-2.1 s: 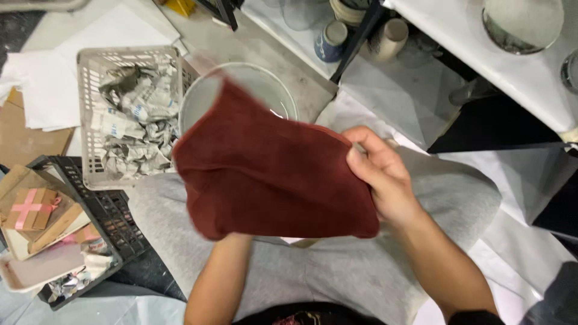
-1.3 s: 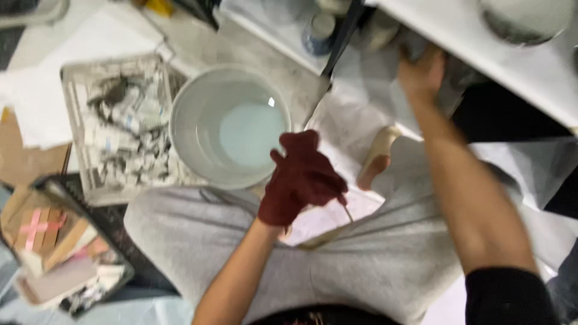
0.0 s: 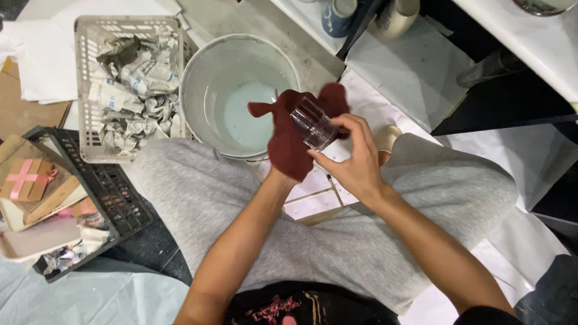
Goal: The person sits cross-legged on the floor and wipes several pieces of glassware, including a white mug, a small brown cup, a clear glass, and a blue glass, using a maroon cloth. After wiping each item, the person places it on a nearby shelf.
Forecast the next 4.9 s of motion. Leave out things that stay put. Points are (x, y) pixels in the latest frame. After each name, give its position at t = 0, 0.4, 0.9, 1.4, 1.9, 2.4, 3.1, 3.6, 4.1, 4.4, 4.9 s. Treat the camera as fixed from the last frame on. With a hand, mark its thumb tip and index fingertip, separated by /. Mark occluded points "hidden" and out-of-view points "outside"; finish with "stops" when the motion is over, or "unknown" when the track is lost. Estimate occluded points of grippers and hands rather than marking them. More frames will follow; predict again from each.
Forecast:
maroon cloth: (291, 135) (286, 145) (283, 146) (290, 143) (294, 150) (292, 152) (291, 147) (287, 135) (288, 133) (284, 144) (299, 150)
small clear drinking glass: (313, 124) (305, 134) (297, 132) (306, 129) (309, 134) (305, 139) (312, 138) (315, 132) (335, 131) (338, 133) (330, 149)
left hand: (321, 132)/(301, 100) (322, 134)/(317, 126) (275, 111)/(296, 116) (290, 117)/(308, 120) (283, 103)/(305, 131) (286, 119)/(310, 132) (300, 123)/(304, 121) (296, 125)/(295, 108) (309, 126)/(303, 102) (319, 149)/(318, 122) (313, 147)/(317, 139)
right hand: (313, 154)/(334, 122) (305, 161)/(322, 136) (327, 133)/(324, 129) (333, 155)/(319, 144) (308, 169)/(310, 150) (307, 171)/(322, 144) (333, 127)/(337, 127) (308, 166)/(330, 119) (334, 161)/(349, 116) (347, 160)/(359, 116) (333, 178)/(343, 131)

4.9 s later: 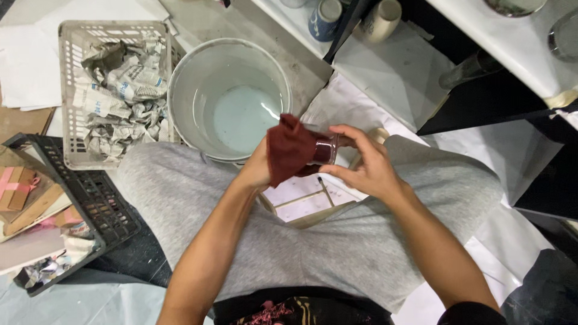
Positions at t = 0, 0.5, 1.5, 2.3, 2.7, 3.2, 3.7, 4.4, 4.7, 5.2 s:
maroon cloth: (289, 149) (280, 134) (290, 140) (304, 147) (308, 149) (292, 156) (291, 147) (290, 144) (305, 151) (281, 145)
small clear drinking glass: (319, 147) (315, 142) (322, 138) (331, 141) (335, 143) (321, 148) (323, 138) (318, 146) (332, 144) (316, 145)
left hand: (303, 145)/(306, 138) (291, 130)/(296, 128) (301, 138)/(307, 132) (315, 161)/(315, 141) (318, 164)/(319, 151) (297, 145)/(310, 144) (297, 139)/(308, 137) (295, 136)/(304, 135) (312, 150)/(310, 135) (281, 128)/(303, 130)
right hand: (323, 175)/(332, 129) (317, 167)/(328, 126) (319, 165)/(325, 123) (338, 128)/(326, 137) (338, 137)/(327, 132) (322, 171)/(321, 131) (333, 165)/(333, 116) (321, 171)/(324, 123) (323, 165)/(334, 116) (324, 169)/(333, 120)

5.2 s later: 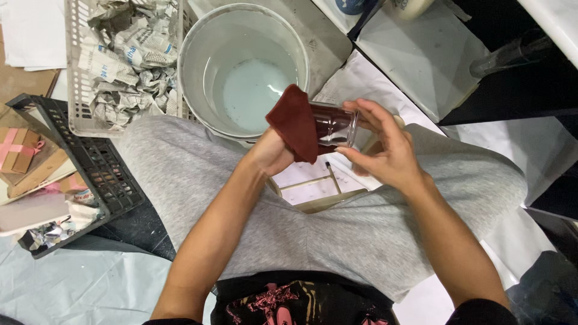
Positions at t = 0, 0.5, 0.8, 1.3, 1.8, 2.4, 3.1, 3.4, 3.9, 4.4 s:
maroon cloth: (296, 124) (297, 103) (308, 107) (310, 115) (298, 118) (309, 134) (313, 128) (306, 127) (287, 95) (219, 96)
small clear drinking glass: (334, 126) (336, 127) (333, 142) (327, 139) (336, 127) (342, 124) (345, 137) (338, 133) (358, 112) (390, 89)
left hand: (298, 105)/(321, 109) (306, 97)/(316, 92) (297, 98)/(319, 89) (323, 128)/(322, 105) (319, 119)/(315, 115) (338, 142)/(341, 112) (324, 138)/(331, 127) (315, 128)/(319, 116) (283, 95)/(290, 81) (230, 84)/(245, 72)
right hand: (341, 153)/(358, 100) (345, 151)/(345, 121) (360, 153)/(360, 94) (346, 155)/(339, 114) (355, 144)/(357, 102) (357, 143)/(365, 99) (342, 161)/(347, 116) (336, 154)/(341, 113) (361, 132)/(381, 85) (376, 108)/(395, 79)

